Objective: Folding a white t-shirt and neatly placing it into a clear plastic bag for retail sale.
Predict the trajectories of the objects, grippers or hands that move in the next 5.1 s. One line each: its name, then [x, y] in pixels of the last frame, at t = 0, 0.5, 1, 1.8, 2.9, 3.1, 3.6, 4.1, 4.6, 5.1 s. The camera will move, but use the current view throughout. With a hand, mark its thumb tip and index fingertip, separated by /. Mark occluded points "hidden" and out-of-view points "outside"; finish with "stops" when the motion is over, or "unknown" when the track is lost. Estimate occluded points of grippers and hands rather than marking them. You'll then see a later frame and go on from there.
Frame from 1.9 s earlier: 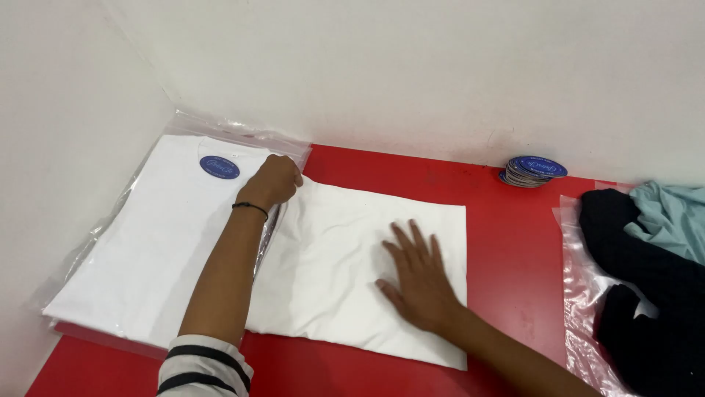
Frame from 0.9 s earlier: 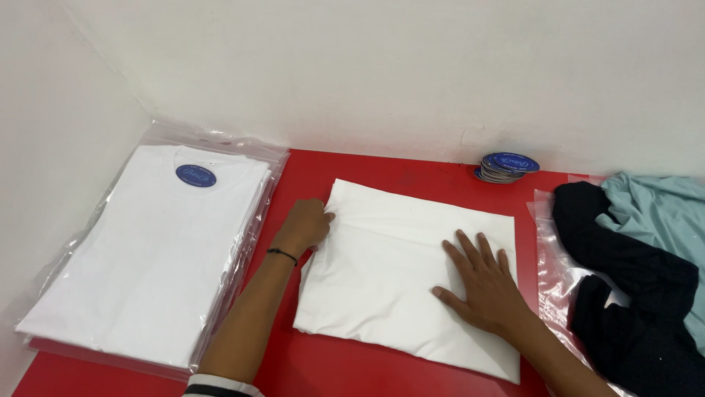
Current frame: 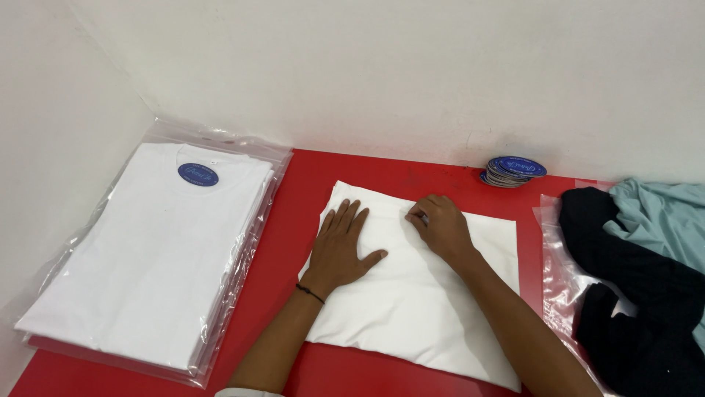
folded white t-shirt: [414, 280] [414, 281] [414, 282] [411, 276] [410, 276] [411, 278] [405, 270] stops
left hand: [386, 252]/[366, 212] [385, 252]/[366, 212] [386, 252]/[365, 211] [460, 257]/[467, 222] [439, 302]/[445, 268] [430, 305]/[428, 267] [352, 282]/[338, 244] [414, 316]/[419, 280] [346, 301]/[331, 259] [426, 307]/[422, 268]
right hand: [413, 219]/[413, 215] [452, 177]/[449, 174] [467, 157]/[483, 134] [474, 254]/[477, 230] [457, 295]/[460, 260] [458, 300]/[463, 260] [461, 279]/[472, 238] [430, 324]/[436, 277] [484, 333]/[503, 284] [435, 305]/[436, 265]

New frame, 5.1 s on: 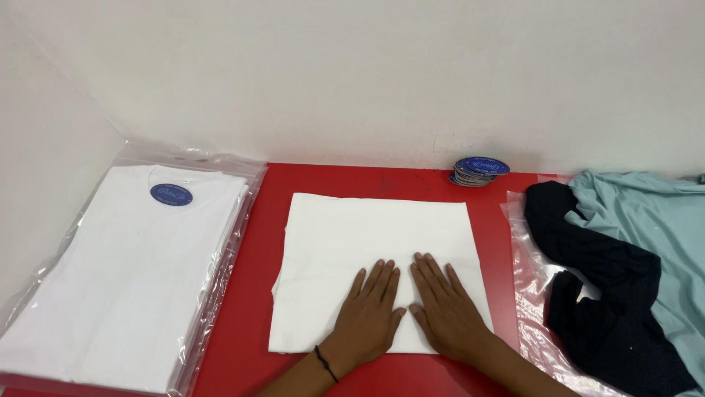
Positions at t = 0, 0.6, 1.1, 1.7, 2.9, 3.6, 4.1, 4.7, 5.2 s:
folded white t-shirt: [381, 271] [381, 270] [382, 271] [381, 268] [381, 268] [382, 268] [381, 264] [425, 248] [402, 301]
left hand: [404, 307]/[398, 270] [317, 296]/[303, 255] [396, 269]/[390, 237] [343, 243]/[328, 210] [328, 268]/[334, 244] [374, 353]/[371, 277] [372, 343]/[373, 290] [276, 243]/[264, 225] [322, 221]/[316, 222]
right hand: [413, 305]/[411, 266] [461, 315]/[474, 265] [411, 271]/[415, 238] [443, 250]/[452, 226] [492, 357]/[481, 338] [501, 324]/[482, 306] [486, 287]/[474, 275] [606, 210]/[609, 218] [500, 232]/[500, 238]

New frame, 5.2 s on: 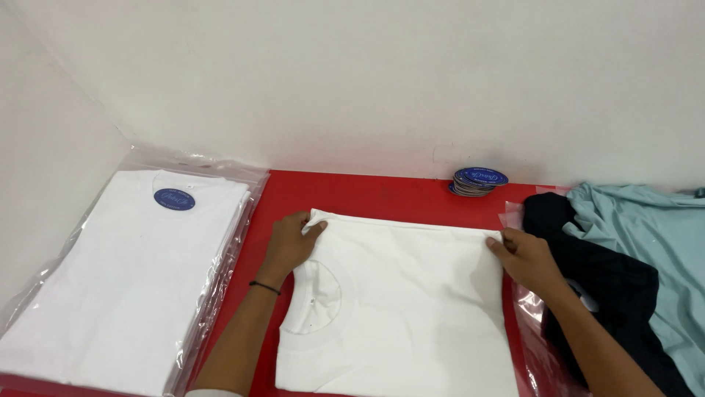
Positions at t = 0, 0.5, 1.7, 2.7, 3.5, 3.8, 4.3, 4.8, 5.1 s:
left hand: [320, 226]/[315, 227] [323, 220]/[323, 213] [446, 258]/[440, 235] [318, 206]/[314, 207] [374, 243]/[373, 220] stops
right hand: [496, 240]/[496, 246] [479, 239]/[478, 232] [455, 263]/[461, 240] [455, 262]/[462, 238] [412, 301]/[404, 288] [408, 302]/[402, 295] [400, 299]/[406, 301] [422, 284]/[421, 283] [466, 199]/[465, 196]

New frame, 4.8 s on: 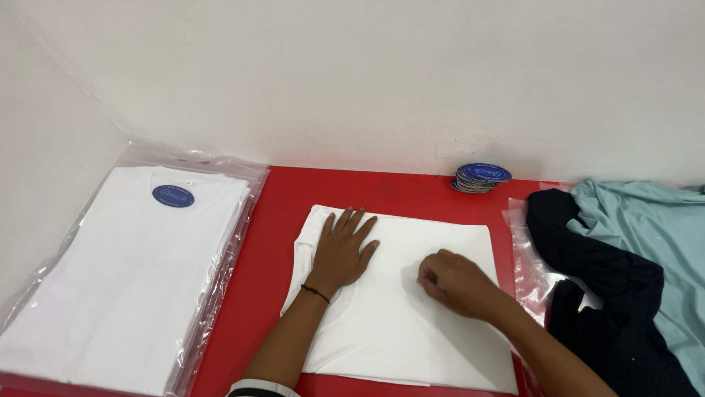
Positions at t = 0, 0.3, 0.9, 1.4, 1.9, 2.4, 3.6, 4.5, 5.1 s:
folded white t-shirt: [399, 296] [399, 295] [398, 295] [398, 295] [397, 295] [396, 293] [383, 270] stops
left hand: [378, 241]/[375, 219] [377, 240]/[375, 219] [374, 236]/[360, 213] [337, 221]/[320, 200] [426, 262]/[427, 228] [365, 241]/[353, 213] [408, 298]/[410, 265] [312, 283]/[300, 245] [375, 312]/[372, 272]
right hand: [424, 283]/[424, 282] [469, 196]/[468, 193] [426, 238]/[430, 212] [444, 255]/[456, 226] [463, 254]/[470, 228] [463, 253]/[470, 229] [427, 290]/[429, 253] [451, 287]/[462, 247] [401, 323]/[404, 276]

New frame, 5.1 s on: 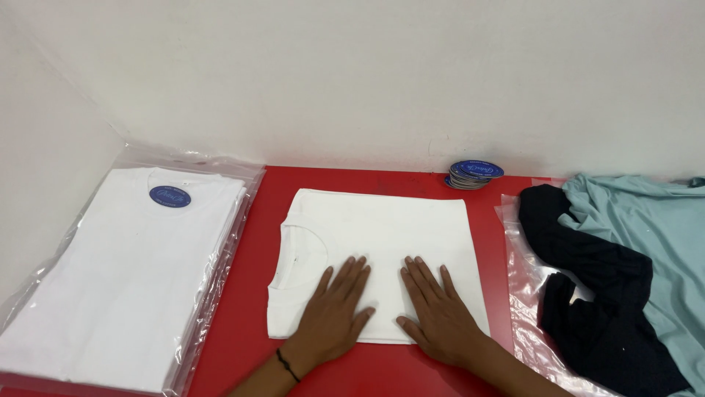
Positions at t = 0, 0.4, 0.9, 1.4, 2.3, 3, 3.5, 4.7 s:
folded white t-shirt: [379, 266] [378, 262] [373, 257] [369, 261] [374, 273] [379, 280] [382, 287] [378, 293]
left hand: [372, 307]/[369, 268] [368, 310]/[364, 266] [359, 302]/[358, 261] [326, 266]/[315, 232] [376, 301]/[373, 262] [356, 319]/[349, 264] [329, 276]/[317, 242] [335, 275]/[325, 240]
right hand: [398, 318]/[400, 271] [449, 310]/[461, 261] [467, 304]/[455, 270] [424, 341]/[417, 315] [401, 354]/[398, 299] [422, 316]/[417, 273] [429, 318]/[426, 276] [465, 253]/[468, 249]

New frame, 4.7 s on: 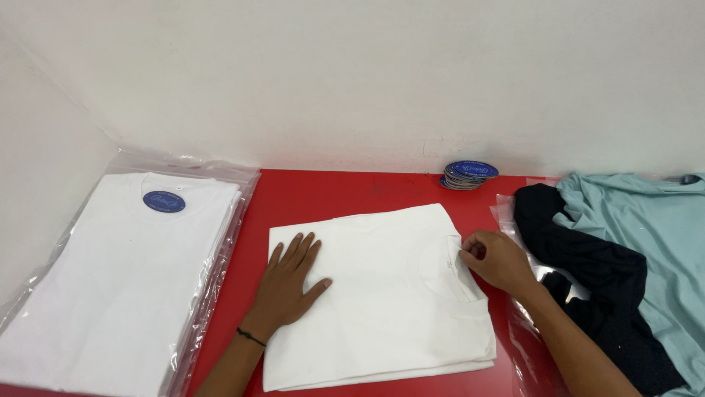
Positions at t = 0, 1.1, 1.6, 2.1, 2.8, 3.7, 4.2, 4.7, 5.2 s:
folded white t-shirt: [374, 296] [372, 294] [346, 260] [346, 264] [348, 266] [346, 267] [390, 273] [406, 281] [407, 281]
left hand: [331, 279]/[320, 244] [329, 278]/[320, 243] [300, 248]/[284, 223] [358, 324]/[355, 320] [351, 328]/[348, 338] [330, 301]/[332, 276] [351, 309]/[341, 266] [334, 249]/[336, 231] [333, 220]/[333, 202]
right hand: [460, 254]/[464, 251] [429, 282]/[430, 247] [457, 306]/[448, 290] [459, 304]/[454, 301] [460, 322]/[458, 319] [387, 289]/[378, 261] [421, 313]/[422, 268] [464, 248]/[463, 222] [469, 227]/[469, 211]

